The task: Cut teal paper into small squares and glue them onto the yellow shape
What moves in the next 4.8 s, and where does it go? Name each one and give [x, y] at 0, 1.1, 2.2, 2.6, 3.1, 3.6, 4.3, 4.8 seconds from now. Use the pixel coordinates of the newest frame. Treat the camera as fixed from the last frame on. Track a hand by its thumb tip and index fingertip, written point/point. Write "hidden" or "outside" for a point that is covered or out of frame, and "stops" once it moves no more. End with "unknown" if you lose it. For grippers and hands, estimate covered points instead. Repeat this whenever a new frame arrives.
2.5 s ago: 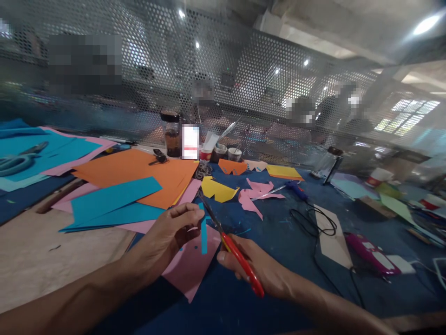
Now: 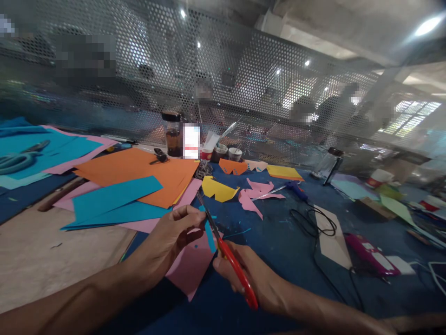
red and yellow handled scissors: [223, 246] [223, 244] [232, 226] [233, 224] [244, 216] stops
narrow teal paper strip: [208, 231] [207, 231] [209, 248] [209, 275] [218, 260] [211, 257] [215, 240] [217, 246]
left hand: [208, 213]/[198, 224] [209, 211]/[198, 221] [219, 226]/[206, 231] [226, 249]/[211, 250] [229, 248]/[223, 250] [225, 240]/[218, 249] [223, 234]/[215, 241] [224, 243]/[216, 250]
right hand: [213, 259]/[226, 270] [212, 263]/[223, 267] [218, 243]/[225, 252] [216, 245]/[222, 247] [225, 233]/[229, 237] [227, 232]/[224, 231] [218, 242]/[222, 236] [223, 236]/[228, 242]

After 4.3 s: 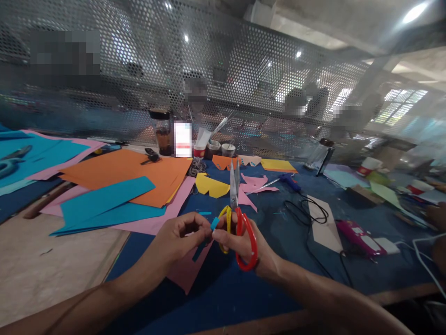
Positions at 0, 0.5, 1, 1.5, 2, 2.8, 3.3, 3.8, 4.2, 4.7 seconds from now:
red and yellow handled scissors: [236, 212] [236, 212] [232, 207] [212, 218] [204, 232] [204, 235] stops
narrow teal paper strip: [208, 234] [210, 240] [208, 247] [186, 214] [186, 217] [189, 217] stops
left hand: [216, 229]/[209, 236] [217, 237]/[210, 244] [216, 235]/[208, 240] [188, 200]/[180, 203] [187, 202]/[175, 209] [189, 203]/[176, 213] stops
right hand: [211, 236]/[216, 230] [217, 230]/[222, 236] [214, 221]/[219, 229] [199, 230]/[211, 235] [191, 242]/[206, 251] [186, 246]/[204, 254] [191, 241]/[204, 254] [196, 235]/[207, 253] [197, 232]/[206, 256] [198, 229]/[207, 251]

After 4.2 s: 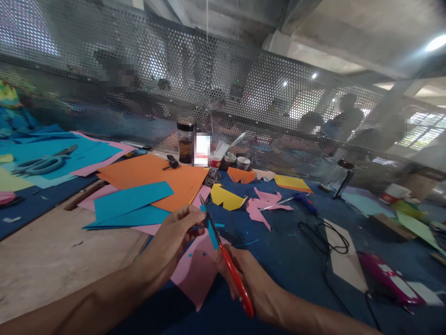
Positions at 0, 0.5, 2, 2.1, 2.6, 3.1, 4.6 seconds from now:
red and yellow handled scissors: [224, 250] [224, 250] [255, 235] stops
narrow teal paper strip: [210, 229] [211, 229] [216, 232] [218, 234] [222, 236] [219, 243] [209, 230]
left hand: [212, 214]/[199, 223] [211, 214]/[199, 223] [218, 218]/[209, 225] [218, 219]/[210, 225] [215, 215]/[219, 228] [231, 240]/[222, 244] [216, 222]/[206, 223]
right hand: [214, 244]/[221, 271] [215, 241]/[222, 267] [253, 232]/[251, 232] [236, 236]/[234, 235] [237, 233]/[230, 232] [252, 219]/[249, 219] [264, 244]/[268, 235]

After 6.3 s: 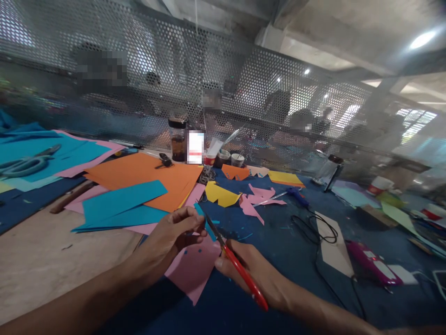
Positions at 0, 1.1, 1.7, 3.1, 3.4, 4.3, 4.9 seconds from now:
left hand: [208, 215]/[199, 224] [207, 220]/[198, 228] [208, 219]/[198, 228] [209, 223]/[197, 229] [208, 221]/[197, 228] [209, 224]/[198, 228] [209, 225]/[197, 229]
right hand: [212, 268]/[216, 267] [213, 270]/[218, 270] [211, 270]/[218, 272] [212, 268]/[222, 274] [211, 265]/[225, 274] [210, 258]/[232, 274] [211, 260]/[231, 276]

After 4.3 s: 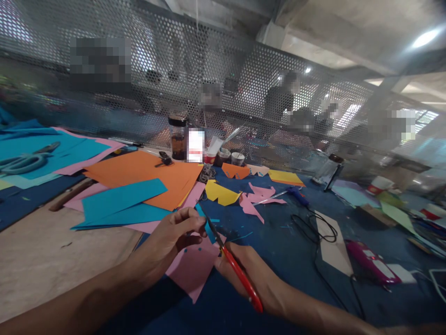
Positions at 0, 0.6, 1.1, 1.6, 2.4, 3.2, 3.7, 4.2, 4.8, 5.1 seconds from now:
red and yellow handled scissors: [226, 250] [226, 250] [229, 245] [237, 221] [244, 218] [250, 216] [246, 220] [247, 223] [237, 227] [242, 224]
narrow teal paper strip: [206, 223] [206, 223] [206, 224] [214, 262] [225, 260] [218, 249] [215, 249] [214, 227] [223, 251] [225, 246]
left hand: [209, 222]/[197, 227] [209, 223]/[197, 227] [209, 219]/[199, 226] [228, 256]/[213, 251] [229, 253]/[222, 255] [225, 248]/[215, 248] [223, 241]/[219, 244] [221, 234]/[216, 239] [231, 253]/[215, 256] [232, 255]/[220, 258]
right hand: [209, 256]/[231, 272] [210, 258]/[231, 274] [214, 256]/[228, 264] [220, 241]/[224, 242] [226, 236]/[230, 232] [233, 229]/[232, 227] [224, 241]/[230, 230] [226, 237]/[229, 244] [218, 246]/[224, 247] [223, 238]/[230, 246]

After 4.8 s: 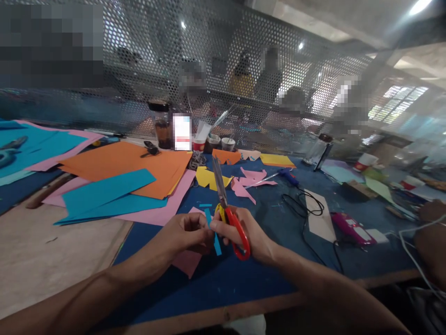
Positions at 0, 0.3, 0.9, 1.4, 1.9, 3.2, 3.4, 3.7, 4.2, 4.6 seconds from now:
red and yellow handled scissors: [226, 207] [231, 205] [217, 226] [215, 231] stops
narrow teal paper strip: [213, 231] [215, 226] [184, 195] [183, 194] [183, 195] [180, 192] stops
left hand: [221, 232]/[207, 236] [221, 234]/[211, 238] [193, 201]/[183, 212] [193, 203]/[184, 213] [193, 203]/[185, 213] [189, 202]/[178, 213] stops
right hand: [206, 227]/[214, 227] [212, 219]/[220, 226] [201, 240]/[216, 243] [200, 243]/[214, 248] [202, 243]/[217, 249] [202, 245]/[217, 251] [202, 246]/[218, 251] stops

